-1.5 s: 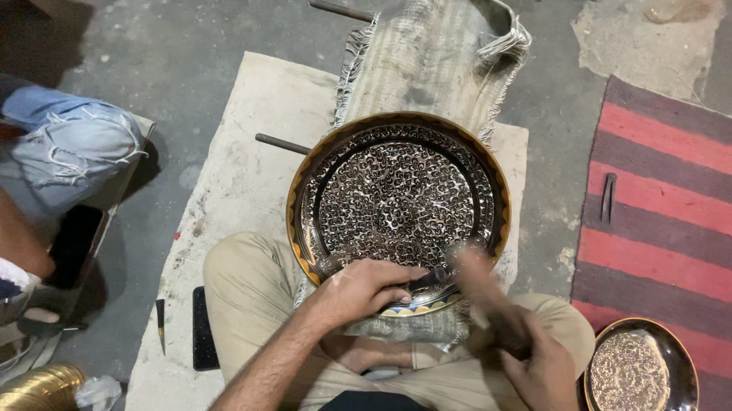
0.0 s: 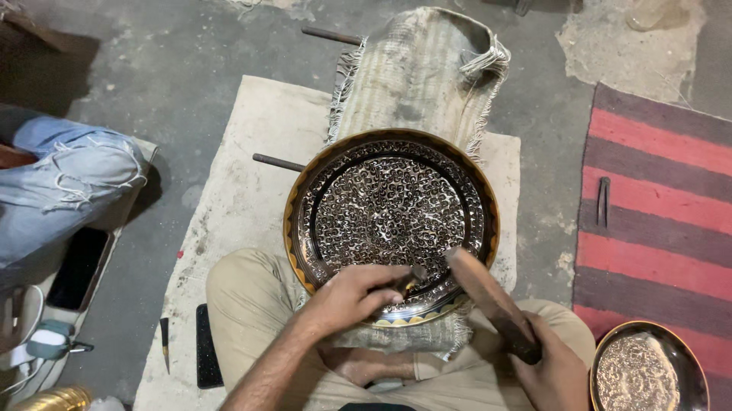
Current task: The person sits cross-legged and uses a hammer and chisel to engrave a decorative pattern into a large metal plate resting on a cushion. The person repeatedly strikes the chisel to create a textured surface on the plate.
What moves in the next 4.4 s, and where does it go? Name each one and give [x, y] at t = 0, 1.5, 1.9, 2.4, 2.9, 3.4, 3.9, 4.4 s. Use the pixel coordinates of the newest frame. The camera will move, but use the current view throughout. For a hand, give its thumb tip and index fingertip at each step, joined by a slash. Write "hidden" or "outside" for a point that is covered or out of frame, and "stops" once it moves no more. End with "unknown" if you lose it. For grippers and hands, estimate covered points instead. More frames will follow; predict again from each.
wooden mallet stick: [494, 305] [470, 289] [470, 289] [537, 287] [494, 269] [515, 268] [587, 246] [491, 282]
metal chisel: [412, 279] [414, 282] [417, 281] [417, 284] [388, 269] [425, 284] stops
left hand: [401, 297]/[411, 268] [404, 305]/[412, 274] [404, 305]/[415, 273] [404, 305]/[414, 274] [384, 293]/[392, 257] [414, 308]/[425, 274] stops
right hand: [506, 350]/[520, 317] [491, 335]/[498, 305] [486, 335]/[494, 307] [496, 326]/[509, 313] [464, 315]/[481, 303] [494, 316]/[514, 302] [518, 300]/[534, 290] [507, 325]/[519, 294]

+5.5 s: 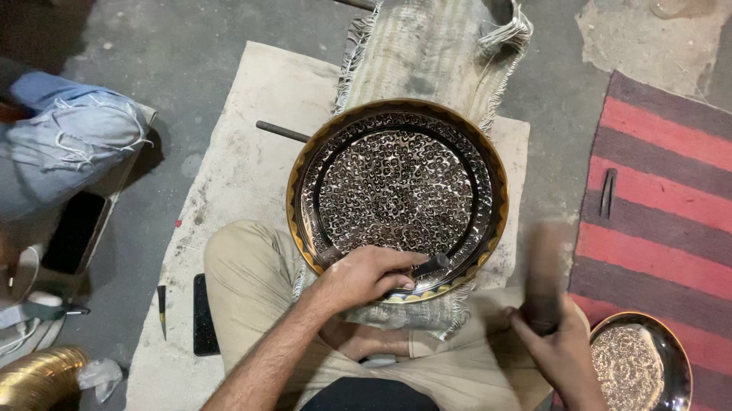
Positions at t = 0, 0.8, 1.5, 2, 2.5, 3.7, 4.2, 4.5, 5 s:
wooden mallet stick: [544, 277] [508, 268] [531, 280] [497, 285] [518, 292] [514, 274] [471, 288] [541, 288] [517, 290]
right hand: [512, 315]/[528, 304] [501, 311]/[521, 272] [497, 315]/[518, 288] [499, 330]/[520, 289] [506, 335]/[530, 291] [487, 323]/[509, 288] [487, 334]/[512, 293] [493, 321]/[519, 297] [486, 326]/[508, 297]

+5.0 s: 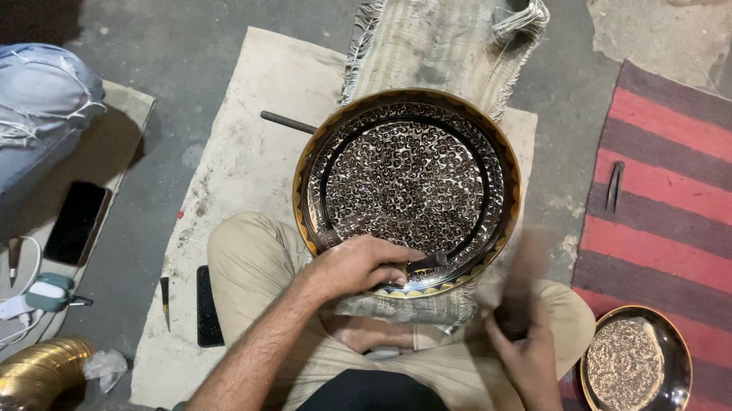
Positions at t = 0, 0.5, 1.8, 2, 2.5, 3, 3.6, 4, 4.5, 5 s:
wooden mallet stick: [522, 283] [512, 280] [551, 214] [505, 209] [447, 242] [484, 219] [483, 223] [498, 214] [489, 229] [469, 247]
metal chisel: [428, 263] [427, 264] [409, 242] [410, 243] [405, 248] [412, 245] [414, 243] [414, 243] [414, 245] [402, 246]
left hand: [405, 281]/[423, 258] [405, 280]/[424, 257] [401, 267]/[404, 234] [403, 266]/[405, 234] [397, 269]/[405, 237] [401, 270]/[408, 238] [398, 267]/[408, 235] [400, 267]/[411, 234] [397, 268]/[408, 237] [393, 264]/[403, 235]
right hand: [490, 319]/[512, 291] [489, 324]/[508, 294] [492, 279]/[523, 241] [495, 280]/[516, 229] [493, 294]/[489, 234] [484, 285]/[507, 225] [496, 278]/[513, 229] [492, 283]/[514, 227] [491, 291]/[513, 240] [494, 305]/[504, 253]

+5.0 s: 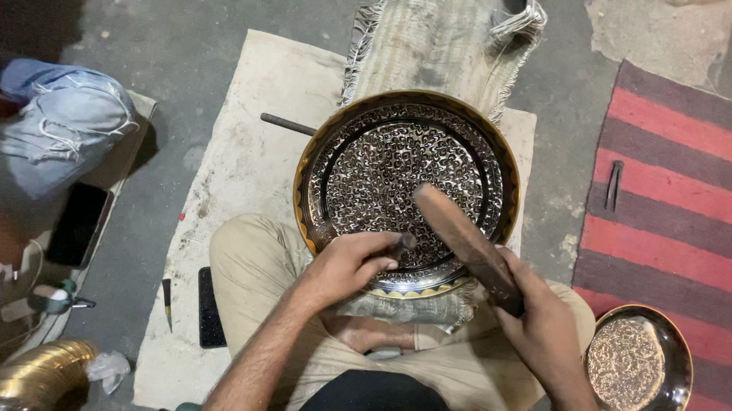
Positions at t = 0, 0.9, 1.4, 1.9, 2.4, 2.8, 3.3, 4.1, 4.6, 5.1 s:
wooden mallet stick: [469, 248] [336, 309] [465, 266] [550, 228] [477, 237] [548, 217] [565, 212] [474, 256] [523, 245] [496, 270]
metal chisel: [403, 247] [263, 227] [389, 243] [415, 245] [416, 244] [418, 246] [420, 247] [417, 251] [418, 253] [421, 255]
left hand: [393, 265]/[403, 235] [288, 249]/[280, 221] [386, 272]/[388, 242] [406, 275]/[411, 239] [407, 274]/[413, 237] [407, 272]/[416, 236] [407, 271]/[416, 237] [403, 273]/[414, 241] stops
right hand: [494, 305]/[504, 253] [361, 358]/[363, 300] [437, 324]/[458, 291] [490, 290]/[515, 259] [499, 286]/[515, 245] [506, 284]/[521, 248] [505, 278]/[525, 240] [516, 297]/[524, 253] [506, 310]/[517, 268] [496, 324]/[512, 282]

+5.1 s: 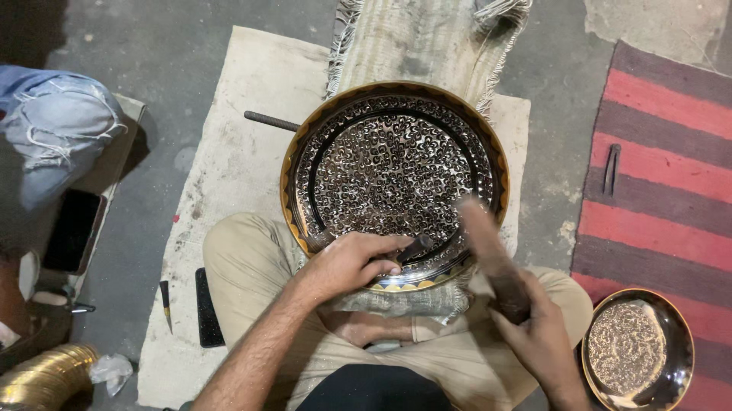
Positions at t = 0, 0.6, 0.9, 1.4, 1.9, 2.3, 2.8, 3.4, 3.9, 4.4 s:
wooden mallet stick: [493, 259] [513, 265] [477, 275] [506, 273] [489, 232] [500, 231] [456, 254] [493, 253] [458, 269] [508, 275]
metal chisel: [416, 248] [418, 252] [417, 253] [419, 254] [377, 225] [400, 244] [402, 246] [408, 247] [409, 252] [409, 254]
left hand: [399, 269]/[412, 239] [397, 270]/[414, 241] [399, 272]/[417, 245] [398, 273]/[416, 245] [370, 254]/[377, 218] [391, 272]/[399, 236] [391, 268]/[406, 234] [393, 269]/[408, 239] [391, 270]/[407, 246] [389, 272]/[407, 246]
right hand: [495, 313]/[509, 271] [485, 316]/[503, 280] [486, 319]/[505, 291] [489, 315]/[516, 291] [457, 277]/[476, 260] [469, 283]/[492, 261] [472, 301]/[483, 268] [476, 306]/[488, 268] [468, 312]/[483, 282] [472, 312]/[490, 291]

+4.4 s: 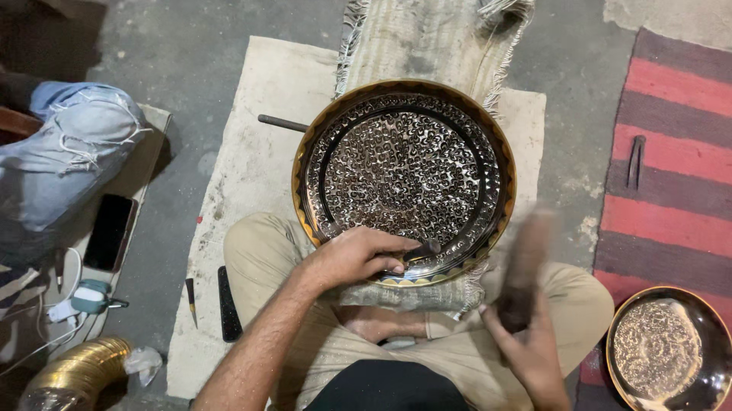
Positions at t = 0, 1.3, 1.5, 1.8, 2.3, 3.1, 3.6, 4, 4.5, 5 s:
wooden mallet stick: [525, 272] [501, 261] [470, 267] [509, 262] [497, 276] [544, 285] [513, 240] [571, 202] [506, 245] [523, 253]
metal chisel: [422, 251] [416, 245] [412, 246] [416, 249] [419, 249] [420, 252] [390, 225] [419, 234] [429, 246] [431, 249]
left hand: [403, 269]/[420, 244] [401, 268]/[414, 234] [401, 268]/[415, 240] [400, 269]/[415, 242] [399, 270]/[416, 242] [398, 269]/[417, 245] [384, 247]/[394, 215] [411, 267]/[415, 230] [413, 270]/[427, 242] [413, 272]/[429, 243]
right hand: [488, 310]/[507, 289] [489, 311]/[513, 279] [496, 309]/[520, 266] [487, 316]/[503, 280] [488, 322]/[505, 283] [491, 321]/[514, 290] [480, 288]/[499, 268] [510, 255]/[543, 234] [503, 296]/[525, 261] [498, 310]/[514, 272]

